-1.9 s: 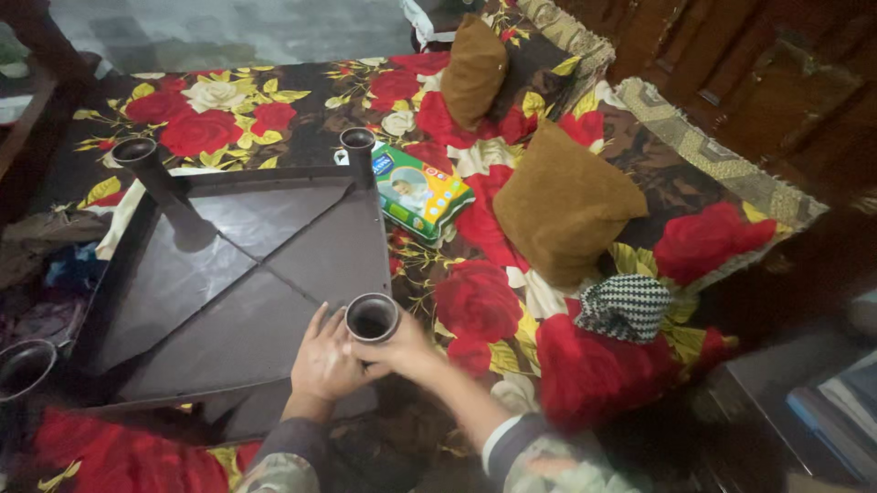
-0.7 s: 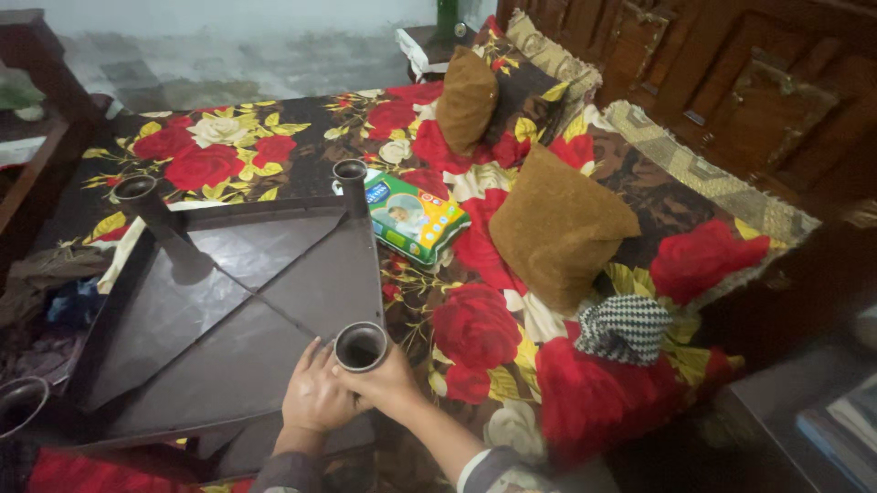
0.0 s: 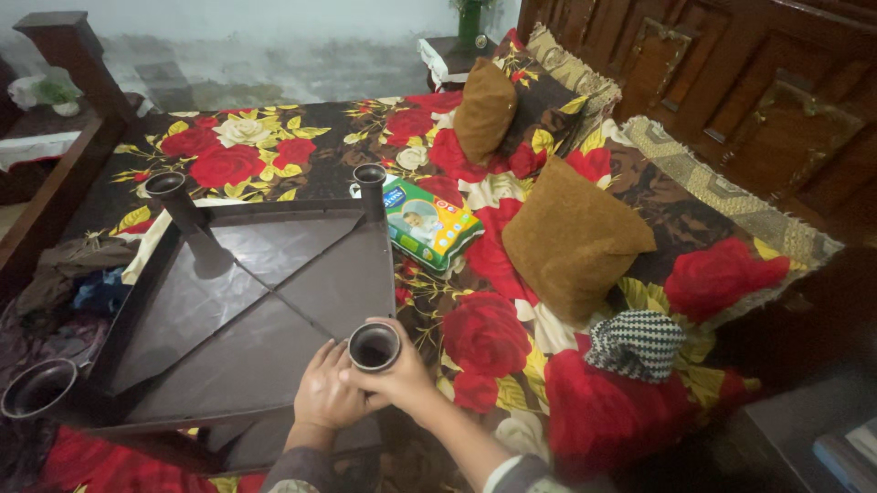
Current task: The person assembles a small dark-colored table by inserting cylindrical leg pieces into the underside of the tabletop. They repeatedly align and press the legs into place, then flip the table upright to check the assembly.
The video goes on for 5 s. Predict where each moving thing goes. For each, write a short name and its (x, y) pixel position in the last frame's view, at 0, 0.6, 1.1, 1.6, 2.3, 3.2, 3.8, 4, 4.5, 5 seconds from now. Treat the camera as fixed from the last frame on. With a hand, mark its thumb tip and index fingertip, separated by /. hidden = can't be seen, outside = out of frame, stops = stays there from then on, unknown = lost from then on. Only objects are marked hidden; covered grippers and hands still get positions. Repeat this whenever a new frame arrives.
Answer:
dark plastic table: (267, 301) (258, 307) (263, 307) (264, 305) (261, 307) (261, 309) (258, 308) (259, 310) (254, 309) (245, 310)
right hand: (348, 375)/(367, 328) (323, 363)/(338, 354) (332, 351)/(345, 350) (326, 362)/(342, 349) (341, 360)/(348, 345) (339, 372)/(352, 332) (337, 366)/(351, 333) (339, 369)/(353, 332) (332, 348)/(350, 337) (340, 342)/(353, 338)

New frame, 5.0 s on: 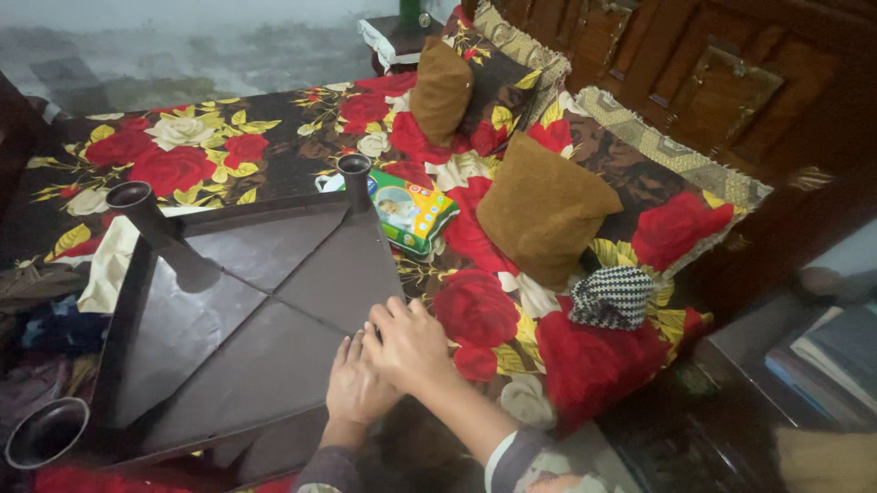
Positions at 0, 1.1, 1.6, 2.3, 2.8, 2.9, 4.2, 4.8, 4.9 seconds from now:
dark plastic table: (260, 312) (247, 310) (246, 313) (252, 308) (250, 308) (250, 307) (297, 259) (300, 270) (284, 286)
dark cylindrical table leg: hidden hidden hidden hidden hidden hidden (440, 259) (440, 259) (429, 291)
left hand: (408, 369)/(385, 330) (406, 360)/(383, 331) (412, 372)/(383, 327) (415, 376)/(377, 327) (412, 377)/(382, 328) (411, 378)/(385, 334) (397, 333)/(391, 320) (374, 344)/(378, 325) (346, 372)/(351, 351)
right hand: (368, 328)/(378, 323) (360, 330)/(367, 328) (357, 329)/(367, 330) (365, 327)/(376, 329) (365, 323)/(374, 322) (365, 324)/(375, 324) (349, 305)/(354, 280) (418, 313)/(419, 294) (402, 311)/(400, 289)

